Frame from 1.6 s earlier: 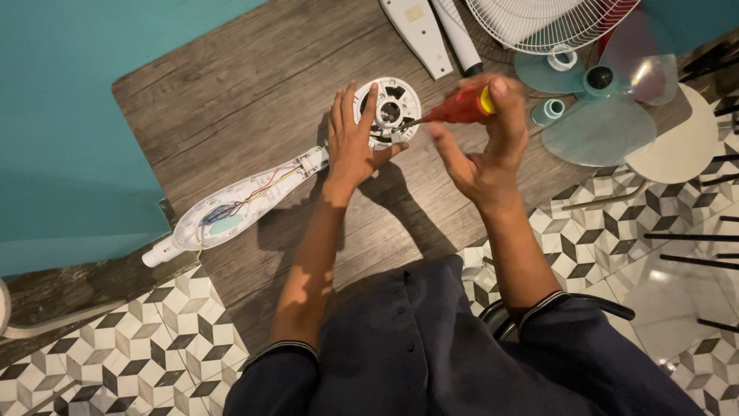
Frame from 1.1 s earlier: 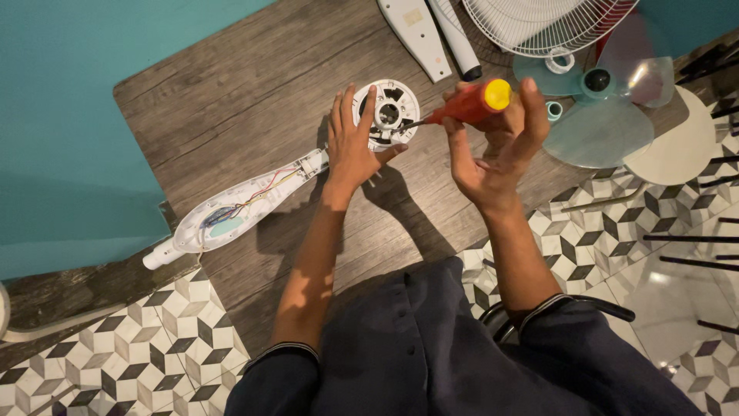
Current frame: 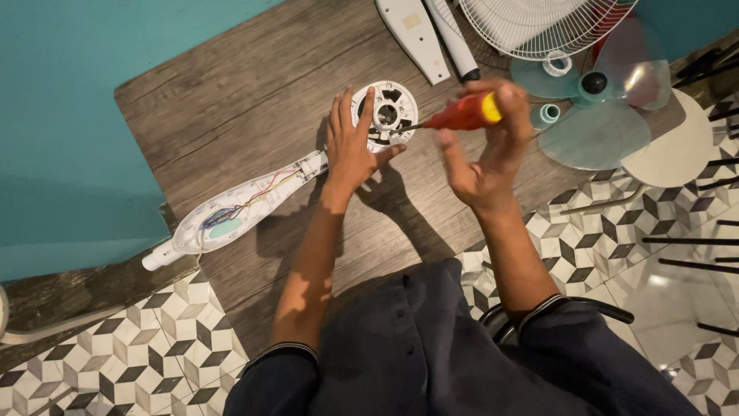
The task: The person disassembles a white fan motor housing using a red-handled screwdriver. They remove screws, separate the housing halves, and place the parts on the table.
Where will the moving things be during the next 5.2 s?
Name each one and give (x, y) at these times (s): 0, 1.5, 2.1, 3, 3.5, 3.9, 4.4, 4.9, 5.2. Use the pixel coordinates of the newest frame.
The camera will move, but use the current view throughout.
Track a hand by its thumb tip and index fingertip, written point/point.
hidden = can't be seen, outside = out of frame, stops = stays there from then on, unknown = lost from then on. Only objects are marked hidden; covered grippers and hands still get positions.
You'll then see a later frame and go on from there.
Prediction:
red-handled screwdriver: (445, 118) (487, 108) (458, 102) (436, 90) (447, 98) (454, 100) (447, 99) (437, 93) (436, 92)
right hand: (446, 127)/(503, 96) (493, 105)/(592, 99) (456, 101)/(528, 86) (438, 96)/(503, 64) (444, 102)/(515, 76) (454, 101)/(533, 77) (444, 101)/(513, 73) (437, 104)/(492, 78) (440, 104)/(497, 68)

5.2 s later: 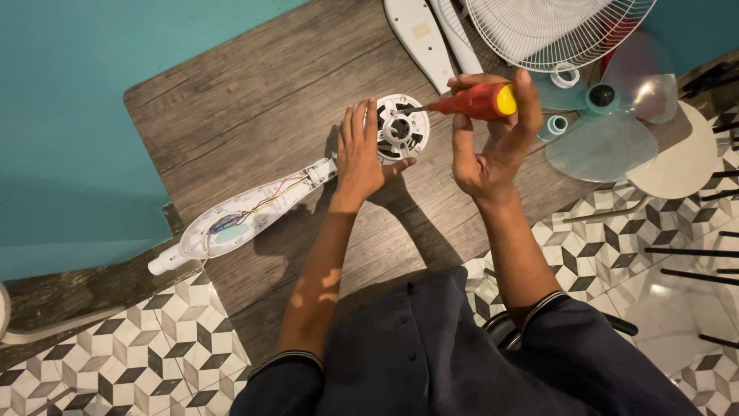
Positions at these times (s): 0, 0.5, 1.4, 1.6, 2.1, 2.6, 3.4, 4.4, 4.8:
red-handled screwdriver: (455, 104) (450, 103) (470, 111) (472, 112) (465, 111) (461, 108) (480, 117) (491, 141) (470, 143)
right hand: (457, 115)/(519, 83) (444, 108)/(513, 84) (464, 108)/(550, 83) (467, 109)/(554, 82) (452, 112)/(533, 83) (451, 111)/(529, 87) (470, 112)/(555, 97) (518, 154)/(536, 166) (487, 159)/(502, 166)

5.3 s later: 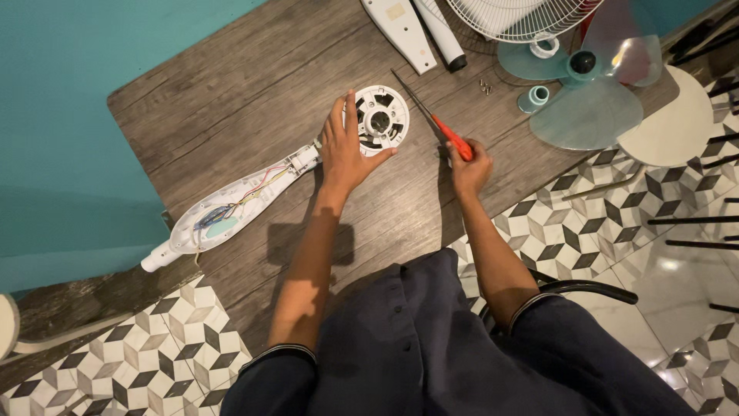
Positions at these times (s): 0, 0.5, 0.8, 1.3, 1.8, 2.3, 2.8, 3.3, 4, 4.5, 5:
red-handled screwdriver: (438, 121) (430, 121) (414, 134) stops
white fan motor housing: (378, 120) (380, 122) (381, 129) (370, 130) (374, 133) (372, 148) (372, 153) (380, 165) (386, 168) (388, 171) (399, 200)
white fan neck with exposed wires: (234, 205) (234, 205) (234, 205) (234, 205) (234, 205) (234, 205) (224, 220) (239, 224) stops
left hand: (397, 155)/(349, 93) (398, 156)/(351, 94) (398, 171)/(366, 108) (366, 180)/(365, 139) (368, 181)/(348, 134) (375, 182)/(346, 131) (378, 191)/(341, 134) (374, 202)/(357, 148) (336, 149)/(351, 152) (333, 151)/(353, 154) (343, 179)/(363, 187)
right hand: (449, 143)/(465, 141) (443, 146)/(457, 137) (418, 133)/(418, 117) (399, 162)/(402, 141) (404, 151)/(407, 143) (402, 134)/(408, 137) (403, 131)/(412, 134) (342, 152)/(347, 144) (345, 144)/(358, 138) (351, 153)/(359, 140) (361, 173)/(374, 170)

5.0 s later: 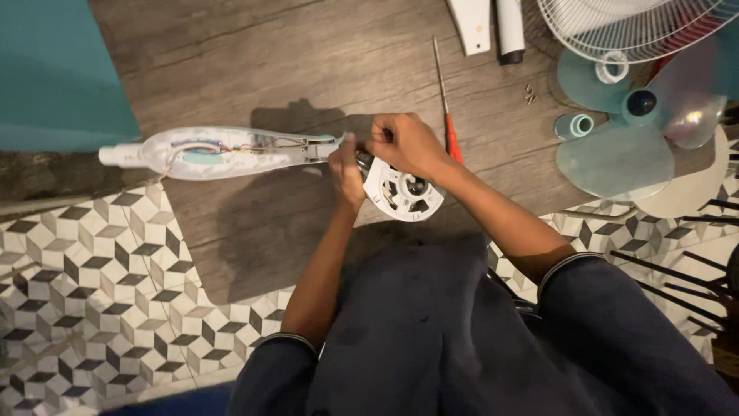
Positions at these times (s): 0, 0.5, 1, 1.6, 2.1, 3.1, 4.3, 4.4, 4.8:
white fan motor housing: (401, 183) (399, 194) (395, 189) (393, 184) (396, 176) (398, 174) (396, 165) (396, 164) (391, 158)
left hand: (347, 140)/(365, 152) (345, 157)/(359, 143) (342, 149)/(367, 147) (342, 142)/(368, 143) (344, 145)/(368, 139) (354, 127)/(372, 134) (340, 129)/(365, 128) (341, 132)/(364, 129) (345, 148)/(353, 134)
right hand: (370, 144)/(385, 145) (360, 149)/(383, 158) (360, 165)/(383, 153) (362, 160)/(384, 148) (387, 136)/(396, 135) (367, 135)/(383, 134) (415, 115)/(410, 123) (420, 125)/(414, 127) (409, 127)/(408, 118)

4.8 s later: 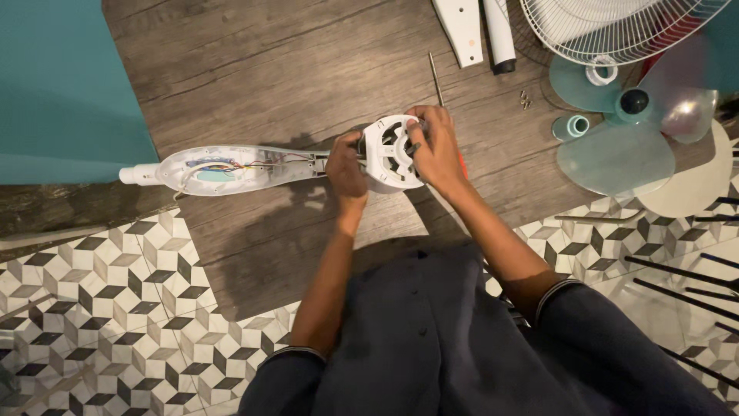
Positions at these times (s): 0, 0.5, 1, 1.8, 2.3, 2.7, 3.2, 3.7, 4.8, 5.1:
white fan motor housing: (396, 154) (392, 155) (389, 159) (392, 149) (393, 166) (397, 173) (398, 175) (392, 173) (398, 171) (399, 162)
left hand: (351, 145)/(359, 134) (400, 197)/(375, 126) (400, 199)/(374, 133) (400, 200)/(359, 142) (353, 132)/(386, 130) (359, 137)/(390, 135) (363, 135)/(387, 150) (352, 138)/(381, 137) (350, 133)/(391, 132) (351, 145)/(367, 136)
right hand: (412, 122)/(411, 115) (401, 114)/(400, 115) (391, 113)/(393, 113) (420, 130)/(415, 116) (419, 145)/(411, 132) (412, 142)/(404, 137) (370, 137)/(394, 136) (371, 120)/(386, 126) (406, 126)/(406, 132) (419, 119)/(411, 130)

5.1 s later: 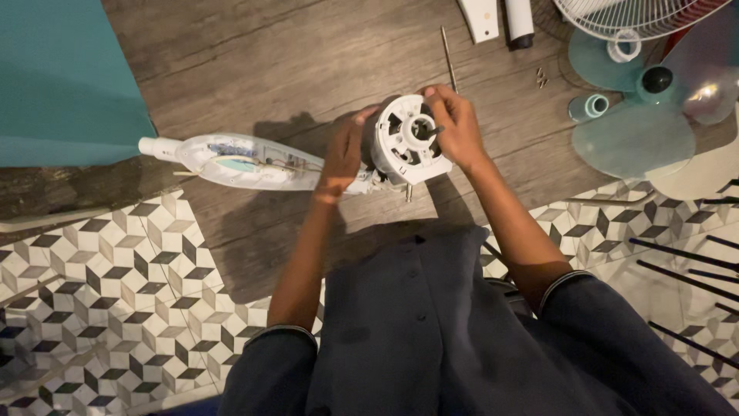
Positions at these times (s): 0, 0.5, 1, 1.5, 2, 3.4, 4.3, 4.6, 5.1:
white fan neck with exposed wires: (255, 163) (255, 172) (306, 213) (316, 215) (308, 206) stops
left hand: (358, 121)/(375, 112) (340, 201)/(339, 169) (393, 219)/(375, 180) (402, 218)/(381, 180) (401, 198)/(396, 104) (413, 197)/(391, 114) (410, 190)/(392, 109) (408, 184)/(390, 106) (408, 186)/(385, 111)
right hand: (429, 93)/(420, 105) (434, 100)/(429, 119) (438, 94)/(430, 110) (440, 95)/(433, 109) (423, 106)/(417, 111) (386, 143)/(402, 110) (419, 106)/(402, 92) (380, 123)/(390, 108) (365, 127)/(391, 115)

